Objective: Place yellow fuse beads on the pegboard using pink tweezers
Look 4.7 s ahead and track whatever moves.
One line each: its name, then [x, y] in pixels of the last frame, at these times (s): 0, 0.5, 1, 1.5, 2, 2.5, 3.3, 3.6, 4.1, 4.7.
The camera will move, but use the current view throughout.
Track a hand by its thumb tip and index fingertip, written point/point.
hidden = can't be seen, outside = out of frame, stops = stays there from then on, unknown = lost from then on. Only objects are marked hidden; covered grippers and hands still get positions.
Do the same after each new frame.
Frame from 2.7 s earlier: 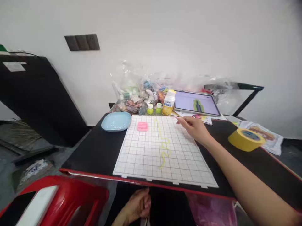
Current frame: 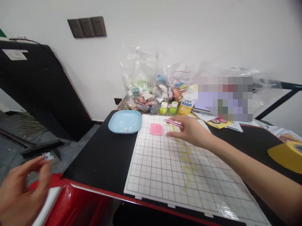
pink tweezers: [175, 123] [177, 113] [189, 122] [185, 124] [173, 126] [171, 126] [186, 120] [186, 125] [179, 128] [178, 128]
pink ridged bead tray: [157, 129] [164, 120] [171, 136] [168, 133] [166, 128] [164, 127] [162, 123] [157, 121] [158, 121] [161, 124]
right hand: [167, 132]/[168, 123] [165, 126]/[166, 111] [177, 140]/[170, 120] [183, 125]/[181, 127] [178, 128]/[171, 124] [175, 127]/[168, 125] [188, 122]/[183, 120] [189, 125]/[184, 125] [185, 128]/[180, 127] [184, 128]/[179, 127]

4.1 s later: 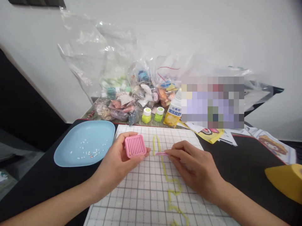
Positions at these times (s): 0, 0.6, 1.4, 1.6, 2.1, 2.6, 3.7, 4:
pink tweezers: [165, 154] [163, 155] [163, 155] [163, 155] [163, 156] [164, 156] [175, 146] [169, 151]
pink ridged bead tray: [135, 146] [140, 150] [140, 153] [140, 153] [141, 154] [142, 155] [139, 152] [139, 151]
left hand: [149, 153]/[138, 137] [148, 157]/[143, 139] [146, 162]/[144, 146] [146, 162]/[143, 146] [146, 162]/[144, 145] [145, 165]/[145, 146] [143, 158]/[141, 142] [145, 157]/[142, 143]
right hand: [173, 155]/[166, 152] [173, 155]/[165, 153] [172, 156]/[165, 153] [171, 156]/[165, 153] [171, 156]/[165, 153] [175, 159]/[165, 153] [186, 149]/[177, 145] [177, 153]/[170, 149]

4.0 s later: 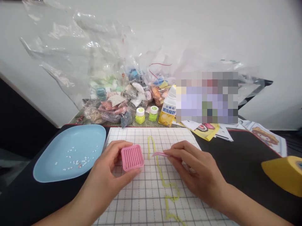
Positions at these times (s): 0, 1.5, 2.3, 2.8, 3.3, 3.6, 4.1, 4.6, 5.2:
pink tweezers: [164, 155] [159, 160] [148, 178] [146, 178] [161, 159] [159, 161] [159, 162] [159, 162] [157, 169]
pink ridged bead tray: [132, 158] [134, 160] [140, 171] [140, 172] [133, 159] [133, 159] [133, 160] [133, 160] [136, 164]
left hand: [138, 164]/[135, 148] [138, 169]/[137, 150] [145, 183]/[144, 159] [144, 183]/[144, 161] [137, 166]/[135, 148] [136, 166]/[135, 148] [136, 166]/[135, 149] [137, 167]/[136, 149] [138, 173]/[139, 153]
right hand: [173, 156]/[165, 152] [169, 163]/[161, 158] [168, 180]/[149, 177] [170, 180]/[149, 176] [172, 160]/[165, 157] [169, 163]/[162, 159] [169, 164]/[162, 159] [169, 163]/[161, 159] [168, 171]/[157, 164]

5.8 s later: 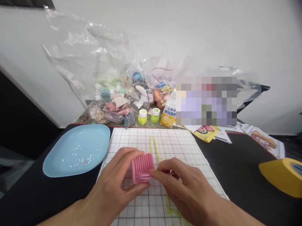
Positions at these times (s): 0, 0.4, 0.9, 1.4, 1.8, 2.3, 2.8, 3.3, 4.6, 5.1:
pink tweezers: [149, 176] [163, 159] [161, 160] [161, 160] [161, 160] [161, 160] [161, 160] [161, 161] hidden [199, 163]
pink ridged bead tray: [143, 168] [137, 159] [136, 157] [137, 157] [136, 157] [136, 157] [135, 157] [135, 157] [129, 163] [132, 168]
left hand: [144, 175]/[146, 157] [140, 165]/[141, 149] [138, 165]/[139, 149] [138, 164]/[140, 149] [138, 164]/[140, 148] [138, 164]/[140, 148] [138, 163]/[139, 147] [137, 163]/[139, 148] [134, 163]/[133, 144] [133, 160]/[125, 137]
right hand: [171, 179]/[151, 175] [176, 162]/[165, 157] [170, 163]/[164, 159] [171, 163]/[163, 159] [171, 163]/[163, 159] [171, 163]/[163, 159] [171, 163]/[163, 159] [171, 164]/[162, 159] [156, 125]/[153, 121] [139, 117]/[142, 111]

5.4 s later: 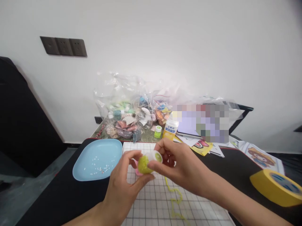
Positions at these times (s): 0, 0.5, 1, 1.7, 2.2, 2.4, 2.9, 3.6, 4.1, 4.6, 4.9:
pink ridged bead tray: [138, 171] [138, 171] [138, 171] [138, 171] [138, 171] [138, 171] [144, 165] [149, 162] [149, 163] [150, 162] [148, 164]
small jar of yellow beads: [145, 164] [140, 159] [146, 166] [146, 166] [145, 159] [139, 150] [136, 152] [135, 153] [137, 153] [137, 153] [133, 149]
white jar lid: [156, 158] [141, 151] [154, 164] [156, 167] [165, 149] [167, 145] hidden hidden hidden hidden hidden
left hand: [149, 170]/[140, 155] [145, 162]/[141, 151] [149, 171]/[153, 158] [148, 172]/[150, 156] [144, 161]/[149, 146] [141, 152]/[141, 138] [139, 155]/[142, 147] [133, 158]/[150, 152] [132, 162]/[153, 156] [134, 157]/[148, 150] [136, 152]/[136, 140]
right hand: [149, 160]/[158, 159] [167, 146]/[166, 148] [150, 168]/[151, 164] [162, 175]/[151, 171] [168, 153]/[157, 150] [162, 144]/[164, 151] [147, 175]/[145, 160] [152, 172]/[147, 158] [152, 174]/[149, 164] [150, 172]/[148, 159] [149, 178]/[146, 161]

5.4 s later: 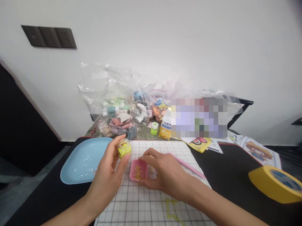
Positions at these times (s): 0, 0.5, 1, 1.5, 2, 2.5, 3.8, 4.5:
pink ridged bead tray: [139, 170] [142, 176] stops
small jar of yellow beads: [124, 149] [128, 153] [135, 164] [136, 166] [134, 165] [133, 164] [135, 166] [136, 166]
left hand: [129, 151]/[124, 136] [133, 155]/[130, 143] [141, 165]/[142, 152] [142, 168]/[140, 152] [141, 166]/[137, 152] [139, 166]/[136, 155] [142, 165]/[140, 157] [142, 165]/[143, 157]
right hand: [141, 181]/[139, 164] [151, 147]/[150, 146] [145, 162]/[142, 149] [144, 166]/[143, 154] [147, 163]/[142, 151] [148, 160]/[142, 150] [145, 159]/[142, 152] [146, 162]/[141, 154]

